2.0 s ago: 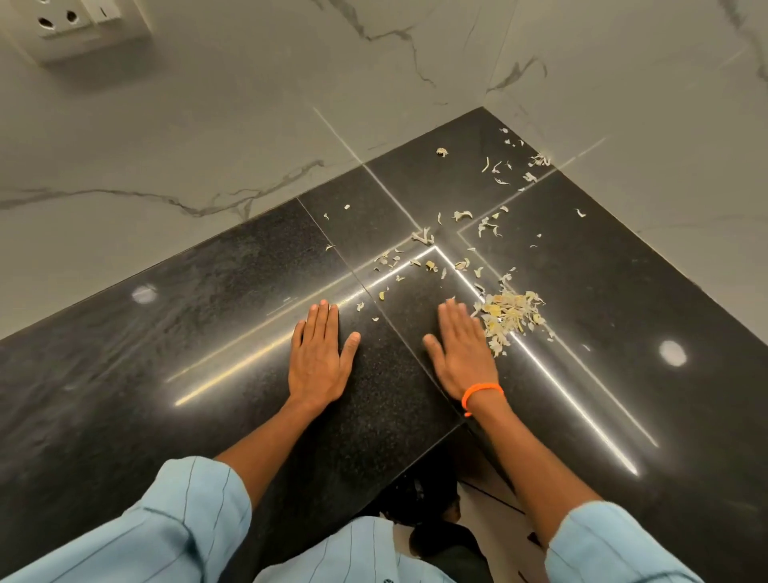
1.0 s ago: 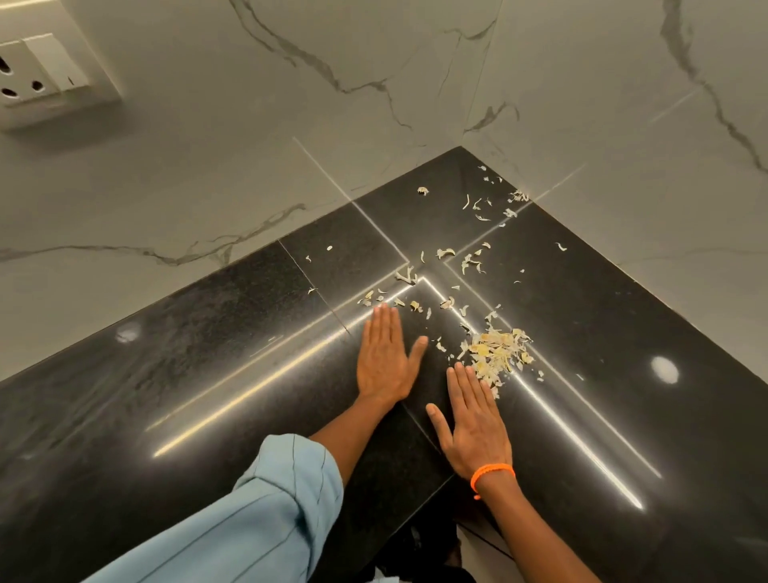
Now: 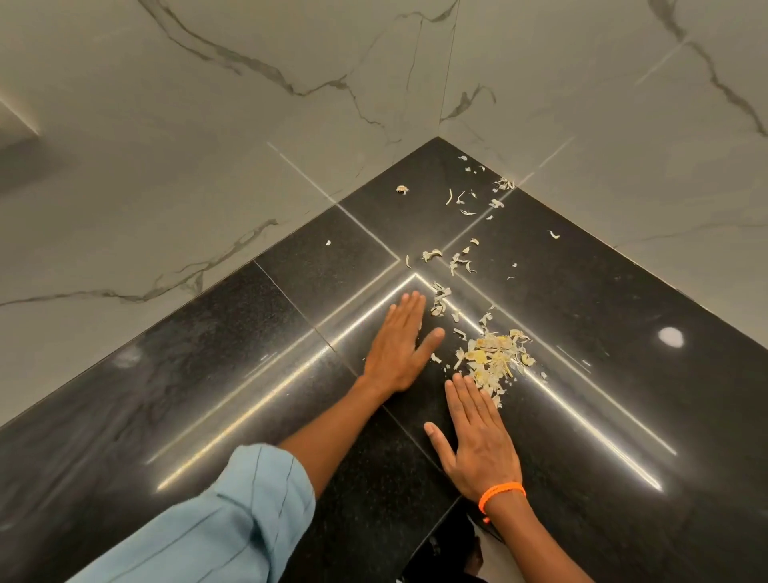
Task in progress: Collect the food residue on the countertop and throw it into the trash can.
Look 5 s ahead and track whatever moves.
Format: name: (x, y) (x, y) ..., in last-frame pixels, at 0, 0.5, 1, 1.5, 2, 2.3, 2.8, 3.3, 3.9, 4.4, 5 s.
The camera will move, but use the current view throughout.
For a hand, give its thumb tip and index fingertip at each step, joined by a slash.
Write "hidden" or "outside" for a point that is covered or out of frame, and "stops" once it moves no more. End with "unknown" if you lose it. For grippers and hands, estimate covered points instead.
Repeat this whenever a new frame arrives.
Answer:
pale vegetable peel scraps: (493, 357) (493, 357) (494, 353) (461, 338) (463, 365) (463, 365) (463, 365) (455, 346) (456, 338) (459, 341) (469, 353)
left hand: (439, 329)/(419, 295) (441, 330)/(401, 303) (411, 313)/(374, 288) (415, 287)/(376, 266) (416, 249)/(376, 233) (424, 226)/(385, 210) (435, 189)/(398, 173) (437, 183)/(402, 167) (437, 183)/(403, 168) (434, 179)/(406, 170) (447, 229)/(439, 219)
right hand: (432, 424)/(454, 381) (431, 423)/(453, 381) (464, 407)/(492, 369) (471, 326)/(506, 303) (530, 252)/(560, 240) (485, 240)/(502, 213) (477, 191)/(495, 171) (460, 192)/(472, 166) (444, 179)/(444, 163) (457, 183)/(456, 169) (452, 257)/(437, 235)

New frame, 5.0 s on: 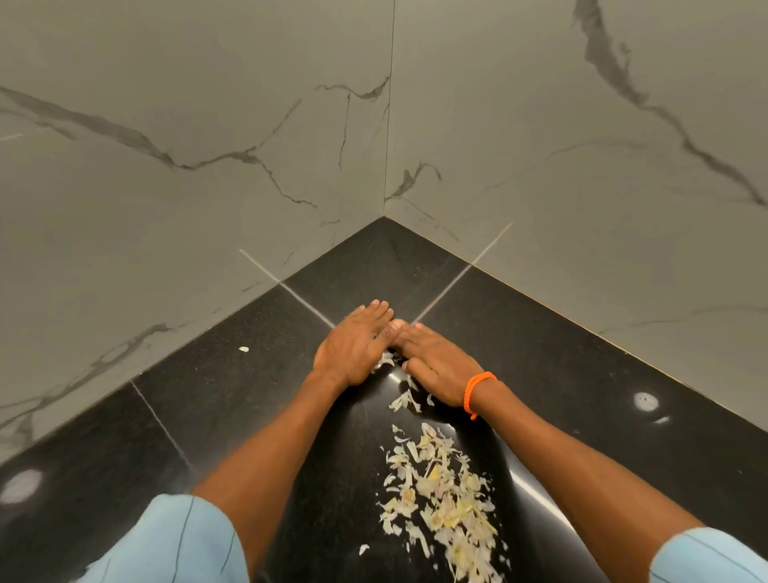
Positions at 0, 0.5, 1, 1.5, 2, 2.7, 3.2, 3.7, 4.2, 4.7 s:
pale vegetable peel scraps: (442, 493) (440, 518) (435, 512) (436, 529) (422, 521) (462, 556) (455, 547) outside (450, 577) (451, 551)
left hand: (396, 325)/(388, 310) (406, 465)/(405, 418) (304, 374)/(275, 340) (434, 534)/(419, 451) (365, 344)/(328, 313) (461, 567)/(427, 480) (442, 517)/(396, 448) (457, 513)/(467, 475) outside/(411, 503) outside/(416, 478)
right hand: (406, 361)/(385, 331) (444, 489)/(410, 440) (484, 477)/(480, 419) (451, 542)/(445, 469) (452, 522)/(461, 456) (481, 510)/(468, 468) (501, 553)/(530, 507) (466, 525)/(459, 473) outside/(506, 513) outside/(482, 491)

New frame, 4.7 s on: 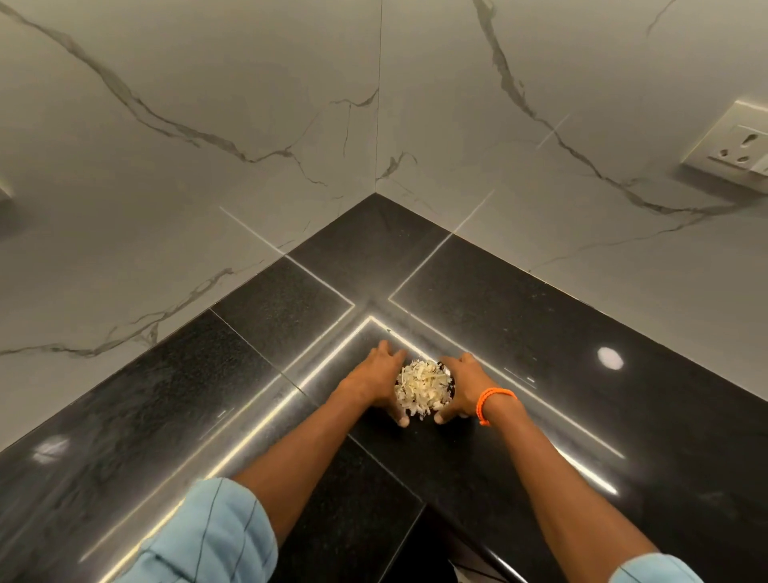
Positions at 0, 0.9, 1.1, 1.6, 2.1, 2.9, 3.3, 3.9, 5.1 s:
pale vegetable peel scraps: (424, 387) (428, 372) (432, 376) (455, 473) outside outside outside (433, 414) (427, 359)
left hand: (404, 423)/(403, 353) (414, 380)/(412, 381) (419, 394)/(418, 387) (451, 504)/(443, 492) outside outside/(393, 566) outside/(388, 575) (448, 561)/(446, 553) (419, 367)/(405, 344)
right hand: (436, 421)/(442, 357) (426, 386)/(426, 375) (430, 399)/(433, 387) (456, 514)/(458, 495) outside outside/(412, 562) outside (462, 554)/(448, 539) (431, 363)/(433, 337)

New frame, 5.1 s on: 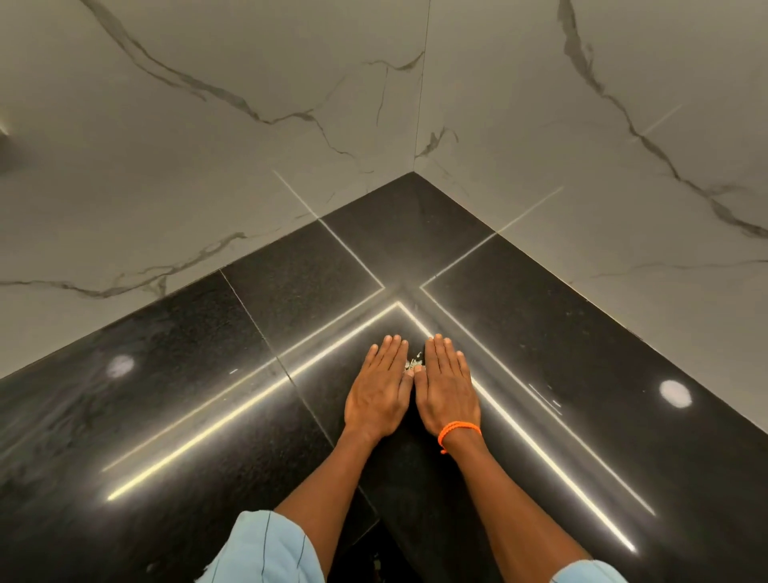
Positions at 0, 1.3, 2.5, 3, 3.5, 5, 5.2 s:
pale vegetable peel scraps: (414, 364) (408, 386) outside outside outside (401, 382) (399, 422)
left hand: (407, 370)/(401, 341) (399, 398)/(412, 402) outside outside outside (352, 540)/(367, 517) (345, 540)/(371, 514)
right hand: (423, 368)/(434, 340) (410, 392)/(403, 389) outside unknown

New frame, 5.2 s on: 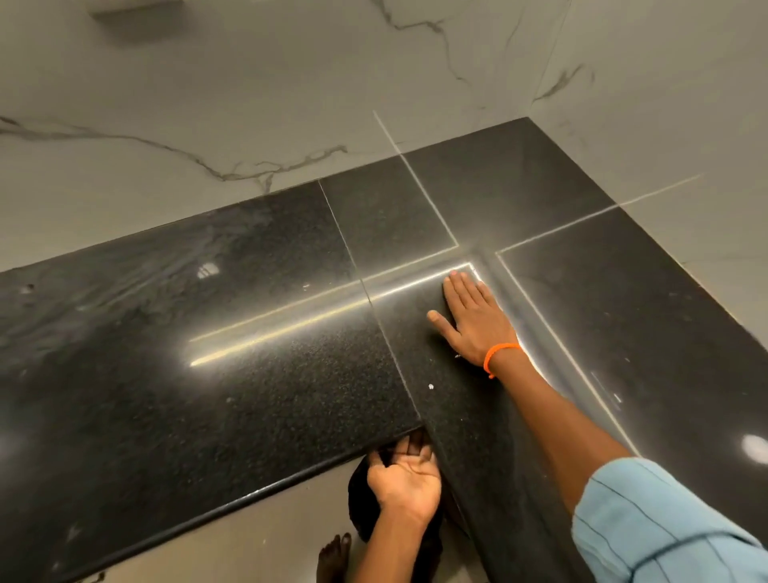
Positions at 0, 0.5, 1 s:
pale vegetable peel scraps: (457, 351) (440, 403) (421, 458)
right hand: (435, 312)/(450, 278) (392, 433)/(403, 381) (443, 415)/(466, 377)

